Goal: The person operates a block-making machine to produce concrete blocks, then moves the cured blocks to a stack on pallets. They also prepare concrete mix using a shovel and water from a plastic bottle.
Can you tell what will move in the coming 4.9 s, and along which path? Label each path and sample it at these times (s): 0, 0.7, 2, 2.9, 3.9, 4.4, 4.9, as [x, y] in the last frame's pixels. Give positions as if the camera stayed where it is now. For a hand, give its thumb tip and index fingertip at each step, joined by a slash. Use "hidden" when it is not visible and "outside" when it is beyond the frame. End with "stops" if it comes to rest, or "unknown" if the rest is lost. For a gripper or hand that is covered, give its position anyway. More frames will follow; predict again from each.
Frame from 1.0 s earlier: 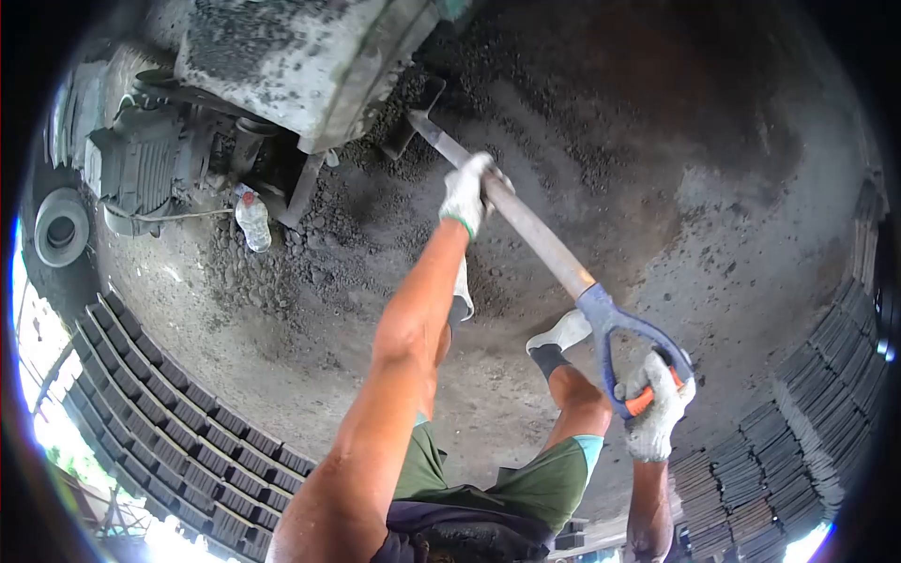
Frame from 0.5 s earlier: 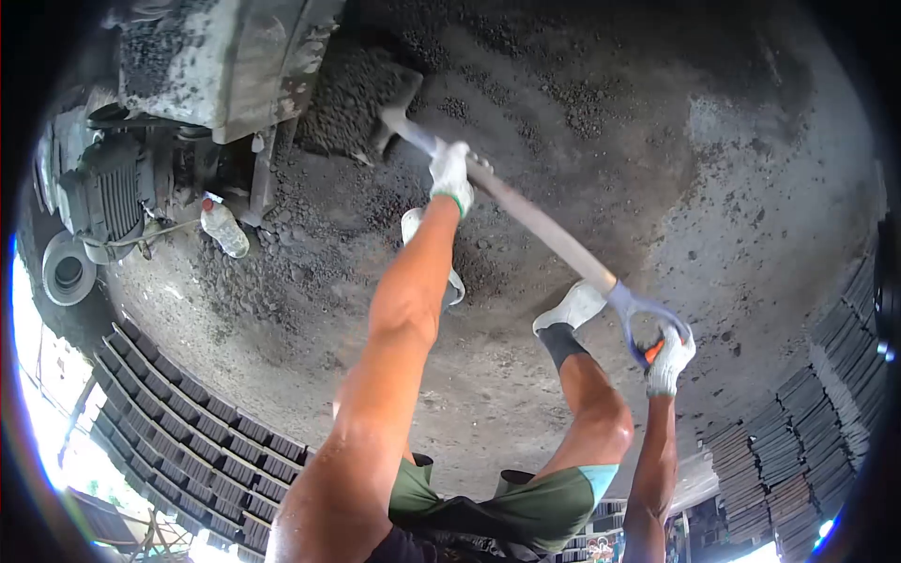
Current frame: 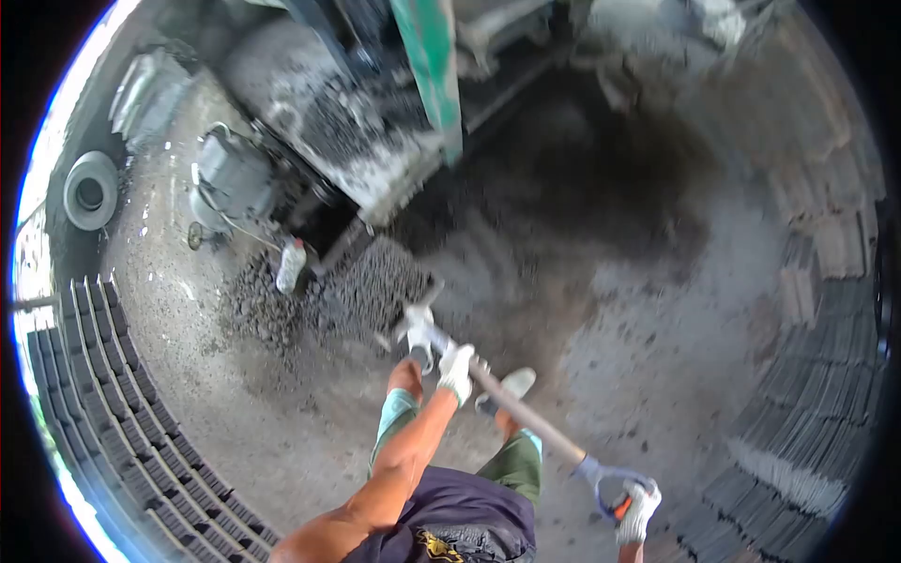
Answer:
shovel with blue D-handle: [486, 383] [201, 186] [328, 511] [237, 418] [267, 408] hidden hidden
left hand: [472, 349]/[466, 350] [238, 161]/[233, 165] [356, 422]/[352, 414] [283, 425]/[285, 426] [471, 340]/[470, 343] [595, 60]/[589, 67] [632, 70]/[624, 77]
right hand: [629, 486]/[634, 484] [433, 395]/[436, 396] outside/[491, 539] [374, 463]/[405, 438] [649, 423]/[642, 425] [735, 272]/[725, 281] [805, 114]/[805, 124]

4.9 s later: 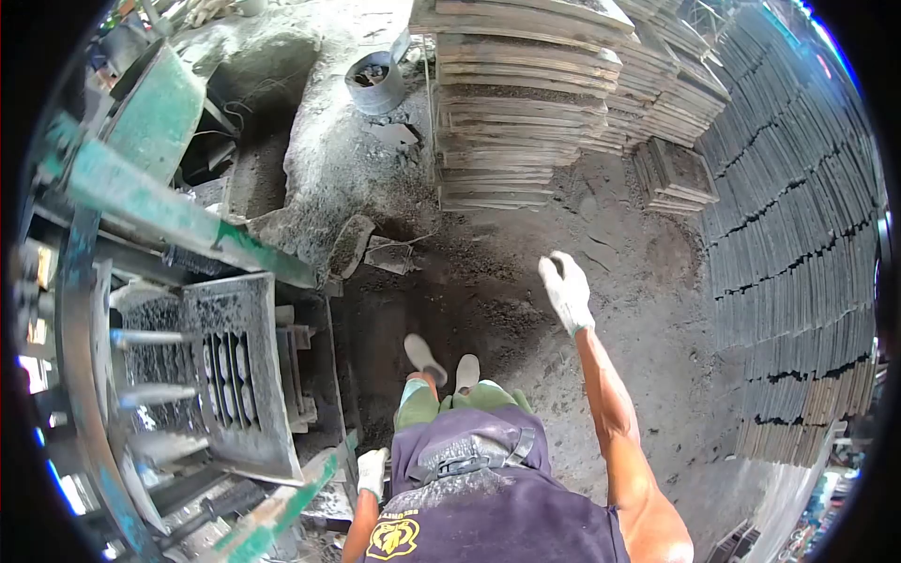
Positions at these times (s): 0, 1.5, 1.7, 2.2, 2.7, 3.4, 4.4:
bunch of wooden pallet boards: [524, 17] [535, 10] outside outside outside outside outside
left hand: [384, 452]/[385, 459] [398, 45]/[398, 49] [400, 42]/[398, 47] outside [451, 2]/[437, 4] [449, 12]/outside [411, 18]/[410, 21]
right hand: [546, 265]/[556, 256] [645, 61]/[631, 59] [661, 25]/[638, 25] [664, 23]/[638, 19] [651, 15]/[640, 21] [652, 18]/[637, 27] [652, 14]/[624, 16]

